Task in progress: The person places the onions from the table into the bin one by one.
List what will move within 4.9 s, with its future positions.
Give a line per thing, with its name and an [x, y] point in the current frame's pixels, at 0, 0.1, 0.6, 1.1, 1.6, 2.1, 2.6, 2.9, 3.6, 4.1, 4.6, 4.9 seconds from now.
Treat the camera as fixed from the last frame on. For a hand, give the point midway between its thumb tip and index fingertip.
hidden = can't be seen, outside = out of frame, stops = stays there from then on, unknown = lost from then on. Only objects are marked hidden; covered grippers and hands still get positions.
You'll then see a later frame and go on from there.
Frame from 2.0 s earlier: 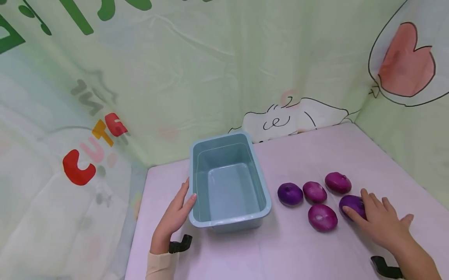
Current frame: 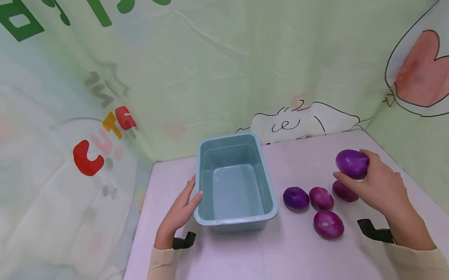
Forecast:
dark purple onion: [352, 164] [341, 156] [285, 128] [227, 137] [210, 161] [208, 172] [210, 178] [212, 183] [211, 184] [235, 201] stops
right hand: [360, 162] [349, 154] [292, 129] [238, 139] [221, 163] [222, 174] [224, 180] [225, 184] [224, 184] [222, 182] [222, 180] [222, 175]

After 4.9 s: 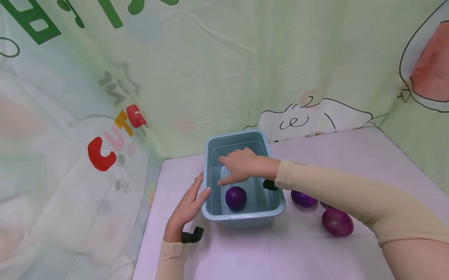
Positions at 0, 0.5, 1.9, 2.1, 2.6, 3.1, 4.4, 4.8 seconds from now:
right hand: [229, 172] [232, 158] [342, 135] [361, 143] [371, 169] [364, 180] [359, 189] [364, 183]

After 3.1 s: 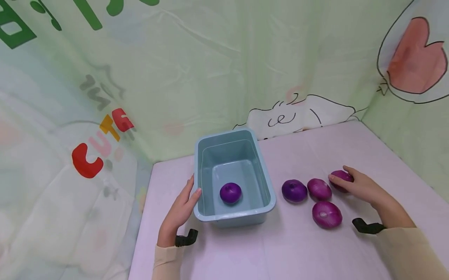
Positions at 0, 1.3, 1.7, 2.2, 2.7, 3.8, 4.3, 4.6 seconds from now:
magenta onion: [341, 180] [337, 180] [341, 173] [331, 158] [295, 139] [220, 137] [211, 154] [209, 161]
right hand: [349, 172] [345, 181] [349, 175] [335, 159] [298, 140] [226, 142] [219, 159] [218, 165]

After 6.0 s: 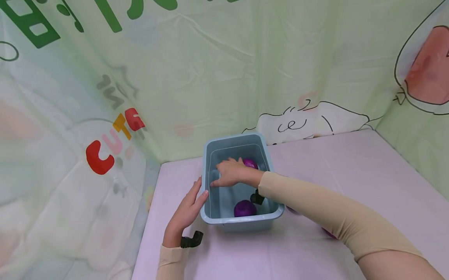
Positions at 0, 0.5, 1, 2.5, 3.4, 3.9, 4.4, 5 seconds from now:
large magenta onion: [328, 233] [328, 233] [328, 233] [328, 233] [328, 233] [359, 242] [358, 237] [362, 238]
right hand: [224, 176] [224, 173] [227, 164] [329, 153] [352, 194] [345, 210] [343, 218] [347, 220]

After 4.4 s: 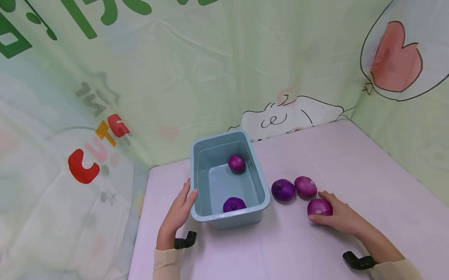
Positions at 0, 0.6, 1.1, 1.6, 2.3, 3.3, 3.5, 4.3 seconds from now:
large magenta onion: [320, 210] [322, 210] [321, 210] [318, 206] [291, 164] [210, 153] [206, 158] [208, 178]
right hand: [325, 204] [328, 205] [329, 204] [326, 200] [294, 160] [217, 155] [213, 159] [215, 178]

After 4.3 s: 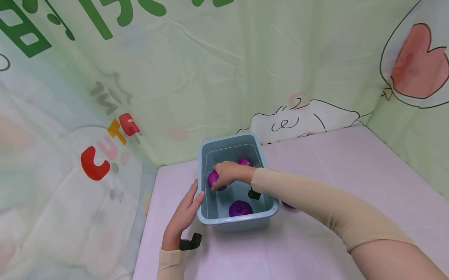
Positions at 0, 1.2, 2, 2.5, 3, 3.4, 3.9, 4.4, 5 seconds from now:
large magenta onion: [216, 180] [251, 184] stops
right hand: [223, 181] [221, 177] [223, 162] [243, 138] [268, 131] [289, 134] [308, 149] [315, 170] [321, 184]

